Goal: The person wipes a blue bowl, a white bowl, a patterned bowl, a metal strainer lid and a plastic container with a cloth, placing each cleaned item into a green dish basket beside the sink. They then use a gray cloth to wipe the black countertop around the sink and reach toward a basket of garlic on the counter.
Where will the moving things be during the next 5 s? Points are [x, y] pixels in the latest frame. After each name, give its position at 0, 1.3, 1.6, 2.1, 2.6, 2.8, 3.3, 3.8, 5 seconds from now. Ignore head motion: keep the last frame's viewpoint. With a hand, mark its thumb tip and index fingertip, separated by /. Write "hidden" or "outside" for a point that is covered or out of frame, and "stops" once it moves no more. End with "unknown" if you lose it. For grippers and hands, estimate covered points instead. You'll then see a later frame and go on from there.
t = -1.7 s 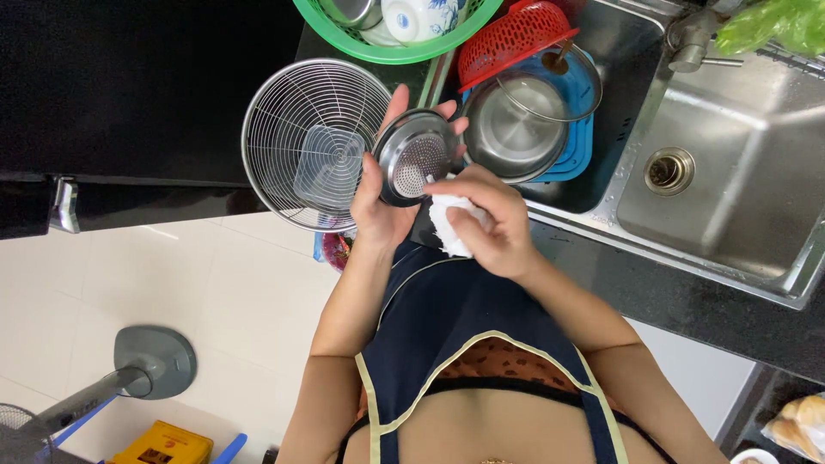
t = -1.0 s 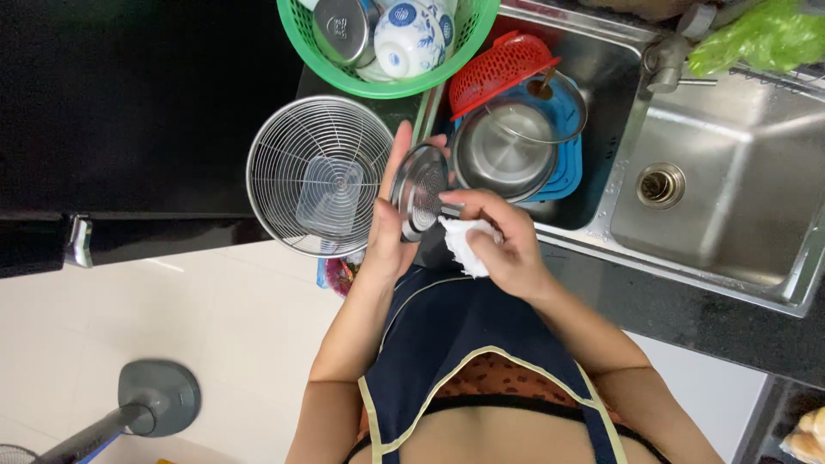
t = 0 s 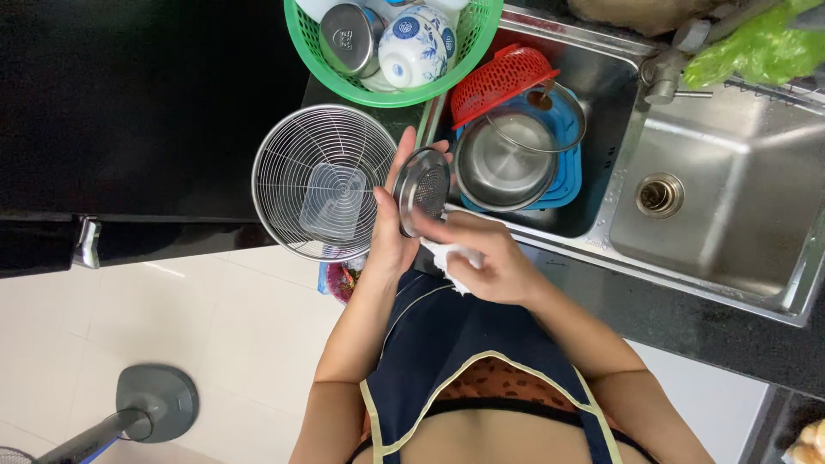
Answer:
round metal strainer lid: [424, 192] [421, 181] [420, 180] [423, 178] [438, 177] [438, 176] [439, 175] [440, 176] [433, 169]
crumpled white wiping cloth: [454, 259] [451, 231] [440, 243] [463, 223] [478, 216] [477, 215] [477, 214] [478, 215] [471, 222]
left hand: [375, 191]/[412, 130] [365, 164]/[412, 118] [362, 162]/[410, 119] [356, 154]/[410, 117] [425, 183]/[408, 144] [424, 183]/[405, 147] [414, 193]/[406, 139] [415, 178]/[407, 137] [329, 150]/[403, 113]
right hand: [454, 256]/[426, 197] [449, 232]/[420, 179] [441, 238]/[413, 189] [445, 208]/[446, 199] [457, 201]/[472, 201] [456, 201]/[468, 197] [457, 201]/[466, 195] [458, 200]/[468, 195] [454, 207]/[453, 196]

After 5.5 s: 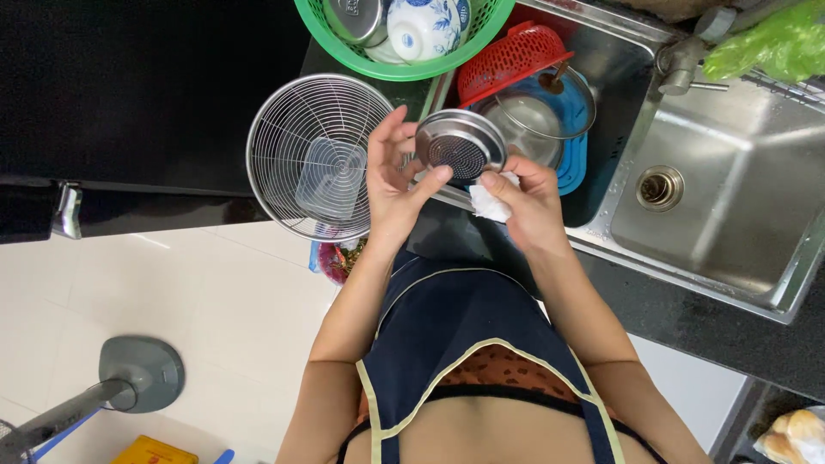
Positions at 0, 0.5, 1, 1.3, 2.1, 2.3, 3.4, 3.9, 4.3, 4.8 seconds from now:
round metal strainer lid: [459, 147] [457, 148] [450, 153] [448, 151] [469, 137] [474, 135] [383, 42] outside [364, 3] [375, 16]
crumpled white wiping cloth: [492, 197] [493, 201] [487, 209] [485, 208] [500, 197] [502, 196] [500, 166] [507, 194] stops
left hand: [449, 171]/[403, 111] [427, 162]/[420, 155] [438, 167]/[433, 161] [438, 166]/[434, 160] [404, 165]/[404, 183] [415, 149]/[417, 162] [346, 70]/[344, 73] outside outside [309, 52]/[302, 49]
right hand: [487, 179]/[489, 174] [475, 182]/[489, 184] [467, 191]/[482, 185] [467, 190]/[481, 186] [483, 178]/[500, 186] [491, 177]/[499, 174] [481, 153]/[488, 122] [492, 177]/[493, 166] [490, 179]/[489, 168] [499, 178]/[505, 153]

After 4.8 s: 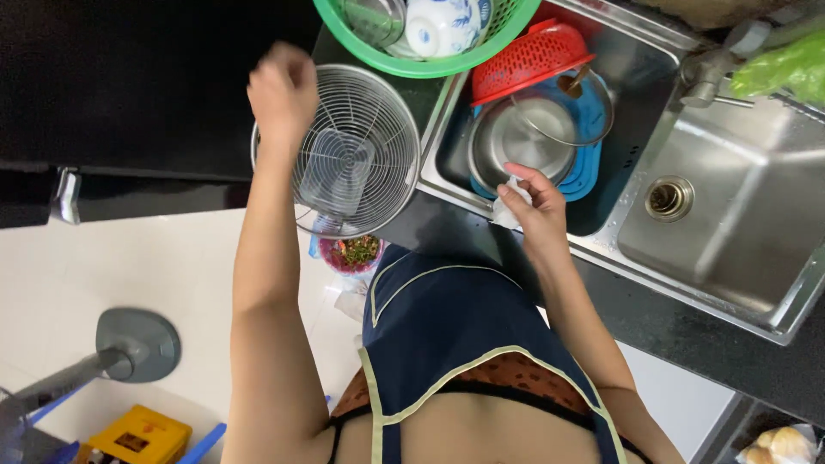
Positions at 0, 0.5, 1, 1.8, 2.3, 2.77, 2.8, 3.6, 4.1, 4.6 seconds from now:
crumpled white wiping cloth: [511, 204] [496, 209] [471, 189] [458, 174] [439, 221] [432, 211] [428, 216] [449, 211] [449, 213] [414, 224]
clear plastic container: [335, 171] [328, 155] [462, 228] [463, 224] [433, 201] [433, 191] [431, 193] [427, 203] [439, 217] [442, 216]
left hand: [310, 65]/[303, 61] [330, 166]/[321, 154] [419, 184]/[448, 161] [420, 178]/[459, 169] [396, 166]/[414, 141] [398, 164]/[412, 133] [393, 163]/[406, 130] [369, 160]/[424, 151] [392, 172]/[424, 139] [387, 173]/[410, 138]
right hand: [500, 192]/[507, 166] [486, 197]/[488, 176] [469, 182]/[474, 165] [467, 186]/[463, 169] [457, 235]/[438, 227] [453, 220]/[439, 207] [448, 226]/[434, 213] [476, 214]/[465, 203] [452, 227]/[447, 215] [434, 234]/[415, 222]

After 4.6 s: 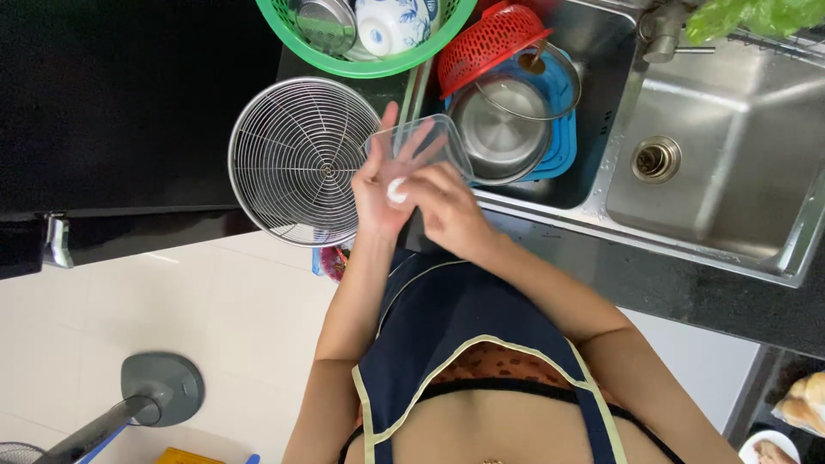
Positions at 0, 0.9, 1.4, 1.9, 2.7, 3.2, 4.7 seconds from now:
crumpled white wiping cloth: [398, 191] [446, 175] [403, 165] [453, 128] [466, 174] [470, 155] [475, 170]
clear plastic container: [416, 161] [397, 147] [431, 157] [409, 149] [406, 141] [403, 89] hidden
left hand: [366, 139]/[388, 105] [354, 153]/[361, 103] [371, 143]/[407, 114] [353, 137]/[380, 100] [364, 132]/[379, 107] [373, 123]/[372, 105] [351, 219]/[314, 159]
right hand: [420, 201]/[399, 188] [455, 173]/[447, 162] [421, 169]/[411, 156] [463, 138]/[454, 127] [466, 165]/[454, 150] [473, 146]/[464, 127] [475, 160]/[469, 152]

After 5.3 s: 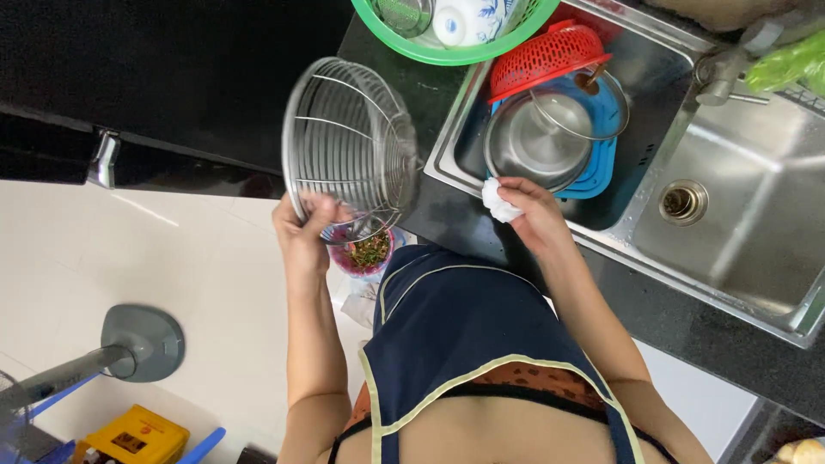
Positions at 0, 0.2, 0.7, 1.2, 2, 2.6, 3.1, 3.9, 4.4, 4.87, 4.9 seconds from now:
crumpled white wiping cloth: [500, 200] [500, 197] [506, 202] [516, 203] [545, 237] [612, 191] [588, 178] [597, 172] [507, 207] [353, 243] [353, 244]
round steel wire basket: [351, 150] [367, 164] [371, 173] [391, 174] [482, 175] [562, 128] [544, 124] [546, 112] [533, 109] stops
left hand: [332, 199]/[328, 202] [299, 197]/[315, 208] [292, 199]/[313, 183] [331, 200]/[343, 212] [382, 179]/[397, 170] [467, 126]/[480, 130] [463, 124]/[482, 127] [472, 141]/[453, 132] [498, 216]/[496, 191] [353, 242]/[344, 239] [351, 244]/[342, 240]
right hand: [504, 190]/[497, 183] [502, 189]/[498, 182] [509, 193]/[504, 185] [520, 195]/[517, 186] [550, 210]/[533, 214] [617, 165]/[614, 162] [592, 154]/[586, 152] [608, 149]/[601, 152] [507, 188]/[504, 181] [444, 229]/[436, 223] [443, 231]/[435, 226]

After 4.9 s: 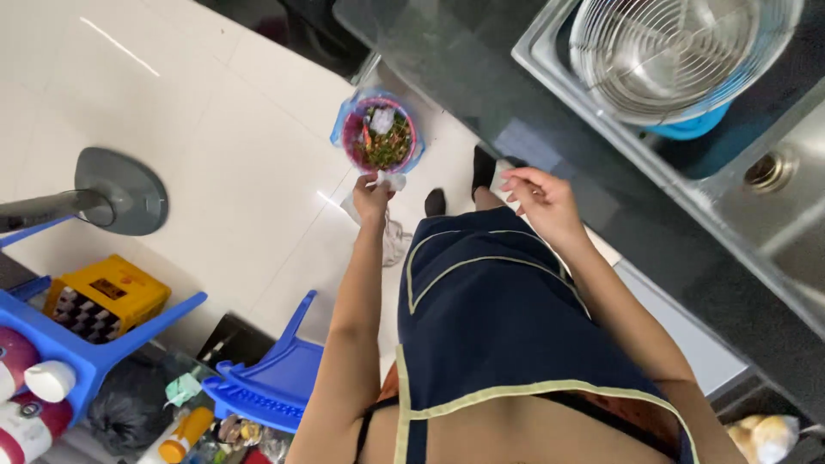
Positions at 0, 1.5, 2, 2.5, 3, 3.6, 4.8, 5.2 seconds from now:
crumpled white wiping cloth: [388, 182] [376, 156] stops
gray cloth: hidden hidden outside outside [549, 126] outside outside outside
left hand: [387, 181]/[377, 176] [588, 288]/[588, 265] [577, 286]/[576, 260] [557, 275]/[553, 250] [507, 257]/[504, 232] [411, 212]/[406, 190] [402, 171]/[399, 153] [393, 169]/[389, 152]
right hand: [510, 185]/[500, 178] outside outside outside [538, 163]/[544, 136] outside outside [368, 33]/outside

